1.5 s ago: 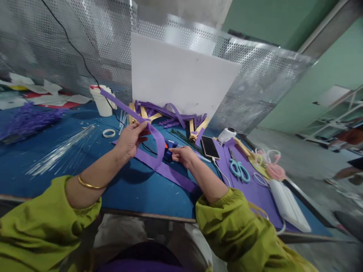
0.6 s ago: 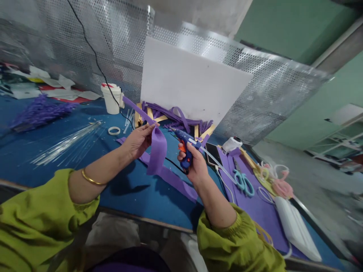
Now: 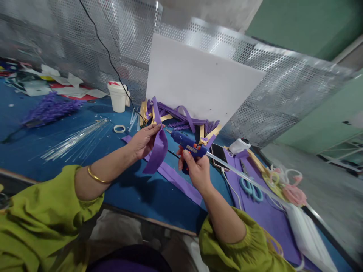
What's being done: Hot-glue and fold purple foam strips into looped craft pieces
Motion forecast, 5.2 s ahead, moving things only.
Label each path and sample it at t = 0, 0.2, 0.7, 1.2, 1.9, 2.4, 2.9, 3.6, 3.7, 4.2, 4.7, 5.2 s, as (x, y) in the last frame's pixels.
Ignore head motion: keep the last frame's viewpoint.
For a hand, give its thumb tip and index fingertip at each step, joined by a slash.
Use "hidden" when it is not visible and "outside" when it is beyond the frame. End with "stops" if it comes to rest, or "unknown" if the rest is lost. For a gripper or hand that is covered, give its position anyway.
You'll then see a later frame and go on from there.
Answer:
purple foam strip: (161, 132) (161, 133) (162, 134) (160, 135) (164, 136) (163, 136) (162, 135) (160, 132) (160, 132) (158, 131) (156, 130) (150, 128)
blue hot glue gun: (187, 144) (186, 145) (185, 146) (184, 146) (185, 147) (185, 148) (184, 148) (184, 148) (184, 148) (182, 149) (181, 150) (184, 148)
left hand: (163, 126)/(161, 126) (164, 126)/(162, 126) (165, 127)/(163, 127) (164, 124)/(161, 123) (165, 127)/(165, 125) (163, 127)/(162, 124) (163, 125)/(162, 123) (160, 123)/(158, 122) (160, 122)/(158, 120) (158, 121)/(156, 118) (155, 120)/(154, 118) (154, 117)/(150, 116)
right hand: (184, 149)/(179, 153) (181, 151)/(177, 154) (180, 151)/(178, 157) (178, 153)/(177, 159) stops

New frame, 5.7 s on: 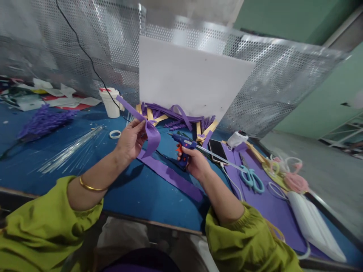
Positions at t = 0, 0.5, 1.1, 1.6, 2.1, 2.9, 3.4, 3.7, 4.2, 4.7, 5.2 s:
purple foam strip: (150, 127) (153, 126) (158, 132) (161, 137) (162, 139) (167, 144) (169, 146) (169, 147) (165, 143) (163, 143) (162, 142)
blue hot glue gun: (185, 145) (180, 151) (179, 153) (178, 157) stops
left hand: (149, 120)/(144, 121) (152, 123)/(148, 122) (164, 134)/(160, 132) (165, 140)/(161, 137) (167, 142)/(163, 139) (167, 138)/(166, 140) (170, 139)/(166, 144) (172, 144)/(170, 146) (171, 144)/(169, 145) (170, 143)/(170, 146) (172, 143)/(169, 143)
right hand: (180, 148)/(180, 148) (177, 154)/(181, 154) (167, 157)/(177, 137) (179, 149)/(183, 148) (183, 147)/(187, 150) (181, 150)/(184, 155) stops

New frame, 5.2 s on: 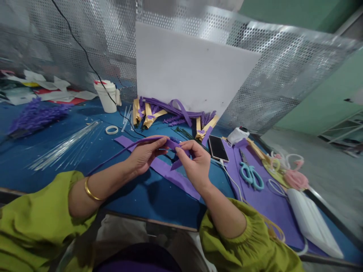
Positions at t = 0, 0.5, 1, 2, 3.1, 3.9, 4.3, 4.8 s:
purple foam strip: (159, 138) (162, 141) (166, 142) (160, 143) (157, 138) (155, 140) (156, 141) (156, 145)
left hand: (169, 140)/(167, 140) (163, 135)/(161, 137) (157, 133)/(158, 133) (170, 142)/(168, 145) (169, 142)/(169, 137) (170, 142)/(168, 144) (172, 147)/(170, 143) (174, 153)/(172, 147)

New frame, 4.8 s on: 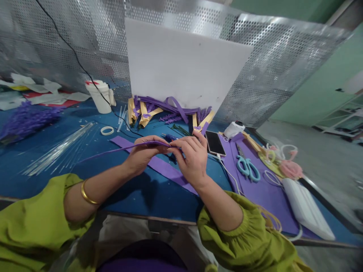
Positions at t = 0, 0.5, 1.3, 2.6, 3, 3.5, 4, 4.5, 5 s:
purple foam strip: (151, 143) (151, 141) (154, 135) (151, 132) (150, 128) (152, 129) (152, 132) (152, 132) (161, 138)
left hand: (170, 149)/(168, 145) (168, 146)/(166, 143) (163, 138)/(159, 136) (146, 120)/(145, 125) (135, 116)/(140, 117) (118, 110)/(122, 107) (112, 108)/(118, 105) (144, 118)/(147, 124) (168, 140)/(166, 142)
right hand: (172, 145)/(172, 148) (173, 143)/(173, 149) (172, 142)/(177, 134) (177, 140)/(179, 147) (179, 139)/(180, 147) (181, 139)/(183, 147) (179, 140)/(181, 147) (176, 144)/(178, 150) (171, 145)/(171, 148)

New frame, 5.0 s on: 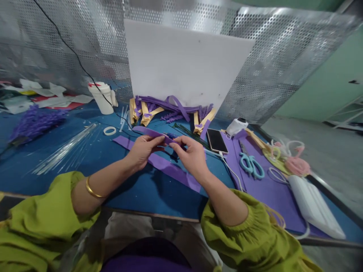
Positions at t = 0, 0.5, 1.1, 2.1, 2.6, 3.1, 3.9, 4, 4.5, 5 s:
purple foam strip: (161, 137) (152, 128) (149, 127) (151, 128) (151, 129) (156, 133) (158, 134) (156, 132) (151, 129) (153, 130)
blue hot glue gun: (175, 153) (175, 153) (175, 153) (184, 134) (188, 126) (184, 134) (182, 135) (181, 136) (171, 142) (171, 142)
left hand: (169, 138)/(167, 140) (152, 124)/(150, 126) (143, 120)/(141, 122) (150, 122)/(149, 125) (150, 122)/(150, 125) (157, 128)/(157, 131) (160, 130)/(159, 135) (156, 126)/(156, 132) (152, 121)/(153, 127) (155, 123)/(156, 128)
right hand: (171, 143)/(172, 147) (168, 147)/(166, 135) (175, 139)/(178, 152) unknown

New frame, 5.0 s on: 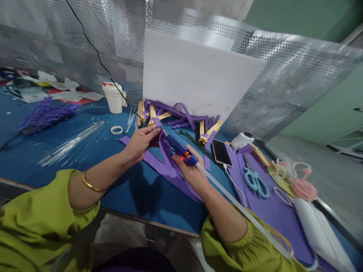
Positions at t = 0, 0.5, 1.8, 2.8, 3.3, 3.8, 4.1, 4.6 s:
left hand: (165, 129)/(164, 133) (166, 132)/(165, 131) (169, 134)/(168, 125) (165, 132)/(164, 125) (166, 133)/(166, 132) stops
right hand: (172, 154)/(179, 159) (172, 154)/(184, 161) stops

